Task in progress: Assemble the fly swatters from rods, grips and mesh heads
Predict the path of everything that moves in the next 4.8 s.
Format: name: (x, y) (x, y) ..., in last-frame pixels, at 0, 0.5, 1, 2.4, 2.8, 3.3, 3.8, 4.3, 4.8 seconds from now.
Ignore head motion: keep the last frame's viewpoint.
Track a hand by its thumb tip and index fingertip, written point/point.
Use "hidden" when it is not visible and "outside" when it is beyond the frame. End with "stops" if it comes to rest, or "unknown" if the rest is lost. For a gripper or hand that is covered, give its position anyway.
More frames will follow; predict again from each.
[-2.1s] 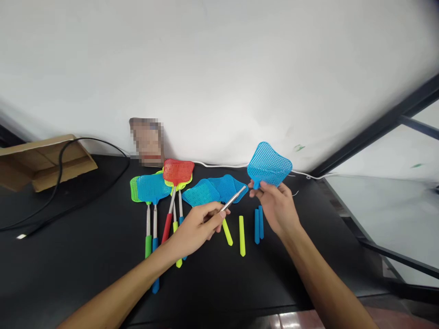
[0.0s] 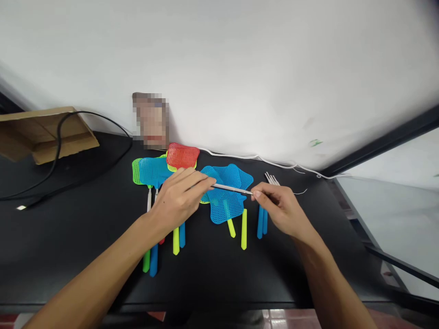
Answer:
telescopic rod with blue grip: (207, 185) (209, 184) (210, 181) (215, 201) (218, 192) (216, 202) (211, 197) (191, 177) (202, 201)
left hand: (209, 187)/(218, 184) (206, 185)/(216, 182) (205, 184)/(214, 179) (222, 205)/(231, 201) (212, 197)/(221, 192) (219, 205)/(228, 199) (217, 199)/(222, 194) (202, 173)/(202, 174) (219, 188)/(218, 194)
right hand: (253, 192)/(254, 205) (263, 190)/(262, 204) (266, 185)/(269, 200) (253, 196)/(252, 207) (274, 185)/(273, 200) (253, 199)/(254, 211) (255, 194)/(252, 206) (252, 185)/(254, 189) (232, 201)/(237, 194)

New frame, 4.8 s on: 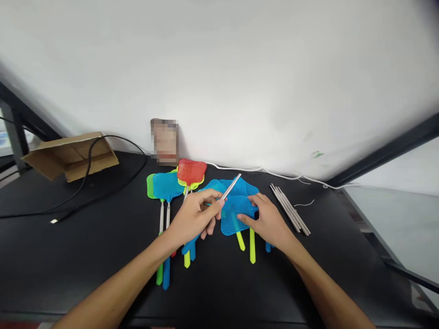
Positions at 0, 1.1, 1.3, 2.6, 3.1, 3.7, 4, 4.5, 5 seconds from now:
blue mesh swatter head: (237, 215) (285, 171) (286, 171) (276, 179) (271, 180) (289, 187) (291, 188) (284, 190) (282, 193)
telescopic rod with blue grip: (212, 213) (224, 218) (224, 218) (219, 222) (217, 223) (221, 240) (223, 238) (222, 232) (220, 228)
left hand: (227, 201)/(226, 206) (236, 217)/(233, 218) (235, 216)/(233, 217) (234, 217)/(239, 219) (234, 215)/(231, 230) (239, 224)/(243, 241) (240, 225)/(246, 239) (238, 224)/(228, 242) (231, 227)/(238, 217)
right hand: (239, 213)/(244, 206) (276, 188)/(274, 193) (275, 189)/(273, 194) (266, 196)/(268, 207) (267, 193)/(266, 202) (270, 199)/(270, 210) (267, 199)/(275, 215) (262, 198)/(272, 217) (260, 200)/(271, 218)

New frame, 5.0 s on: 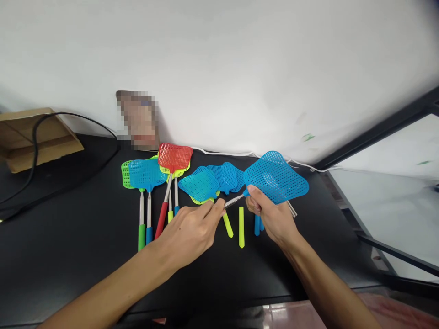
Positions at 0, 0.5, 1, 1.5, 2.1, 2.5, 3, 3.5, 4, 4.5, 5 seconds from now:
blue mesh swatter head: (275, 178) (273, 182) (254, 154) (274, 177) (276, 182) (271, 183) (260, 161) (272, 175) (279, 177) (273, 178) (217, 144)
telescopic rod with blue grip: (207, 218) (206, 217) (200, 227) (210, 237) (210, 226) (207, 224) (208, 236) (212, 243) (214, 231) (212, 232) (198, 227)
left hand: (219, 216)/(226, 205) (215, 213)/(224, 200) (223, 201)/(228, 213) (235, 216)/(238, 229) (229, 217)/(228, 229) (225, 216)/(229, 217) (230, 211)/(238, 222) (236, 219)/(242, 230) (238, 222)/(238, 234) (235, 220)/(226, 239) (211, 186)/(216, 196)
right hand: (249, 186)/(261, 205) (246, 188)/(257, 205) (262, 180)/(241, 194) (249, 189)/(256, 209) (248, 190)/(253, 213) unknown

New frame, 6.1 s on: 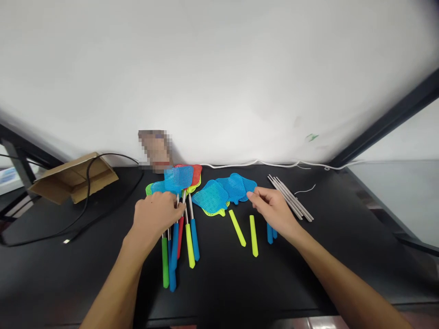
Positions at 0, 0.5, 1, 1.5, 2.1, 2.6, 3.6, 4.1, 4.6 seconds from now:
telescopic rod with blue grip: (175, 231) (174, 241) stops
blue mesh swatter head: (211, 196) (211, 196) (213, 193) (215, 194) (216, 195) (219, 192) stops
silver metal rod: hidden hidden hidden hidden hidden (290, 192) (195, 191) (194, 186) (198, 190)
blue plastic grip: (270, 233) (270, 233) (270, 233) (270, 233) (270, 233) (270, 233) (270, 233) (271, 230) (255, 203)
blue plastic grip: (275, 233) (275, 233) (275, 233) (275, 233) (275, 233) (275, 233) (275, 233) (276, 226) (290, 246)
left hand: (178, 203)/(170, 213) (220, 208)/(217, 198) (224, 215)/(225, 205) (217, 197)/(215, 200) (219, 203)/(210, 186) (214, 201)/(205, 182) (199, 187)/(198, 185) (197, 186)/(198, 187) (201, 189)/(201, 189)
right hand: (248, 193)/(259, 209) (235, 193)/(247, 192) (251, 179)/(258, 191) (240, 196)/(245, 212) (283, 184)/(287, 187) (281, 179)/(285, 186) (266, 211)/(286, 217) (263, 213)/(282, 215) (249, 201)/(252, 212)

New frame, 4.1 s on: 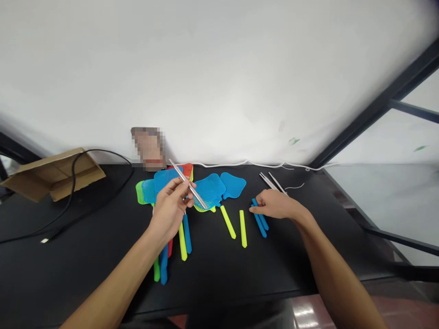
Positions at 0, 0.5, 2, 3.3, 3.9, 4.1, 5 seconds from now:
silver metal rod: (188, 184) (192, 187) (195, 189) (208, 198) stops
blue plastic grip: (259, 222) (244, 192) (232, 201) (229, 205) (227, 209) (227, 209) (223, 210)
blue plastic grip: (263, 218) (274, 230) (288, 213) stops
left hand: (191, 183)/(191, 184) (195, 185)/(194, 186) (198, 186)/(195, 187) (206, 193)/(209, 196) (209, 198)/(211, 201) (210, 198)/(211, 202) (219, 206)/(221, 206)
right hand: (252, 210)/(269, 211) (239, 198)/(242, 208) (231, 207)/(228, 204) (228, 211)/(226, 208) (225, 215)/(228, 215) stops

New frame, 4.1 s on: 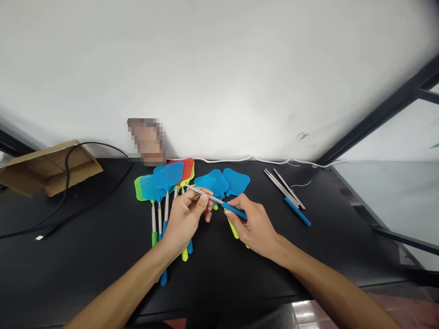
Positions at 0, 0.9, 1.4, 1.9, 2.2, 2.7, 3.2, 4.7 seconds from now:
blue mesh swatter head: (236, 181) (236, 181) (236, 181) (236, 181) (236, 181) (236, 181) (242, 178) (258, 163)
blue plastic grip: (235, 210) (234, 210) (209, 222) (205, 216) (205, 217) (203, 216) hidden hidden
left hand: (213, 194)/(213, 197) (223, 202)/(224, 202) (212, 191)/(214, 202) (218, 196)/(220, 208) (221, 200)/(221, 211) (219, 197)/(219, 208) (221, 200)/(221, 212) (218, 202)/(217, 214)
right hand: (228, 212)/(231, 213) (225, 211)/(229, 213) (276, 171)/(276, 175) (287, 175)/(288, 179) (287, 176)/(290, 181) (248, 185)/(249, 183) (241, 183)/(249, 172) (259, 169)/(262, 167)

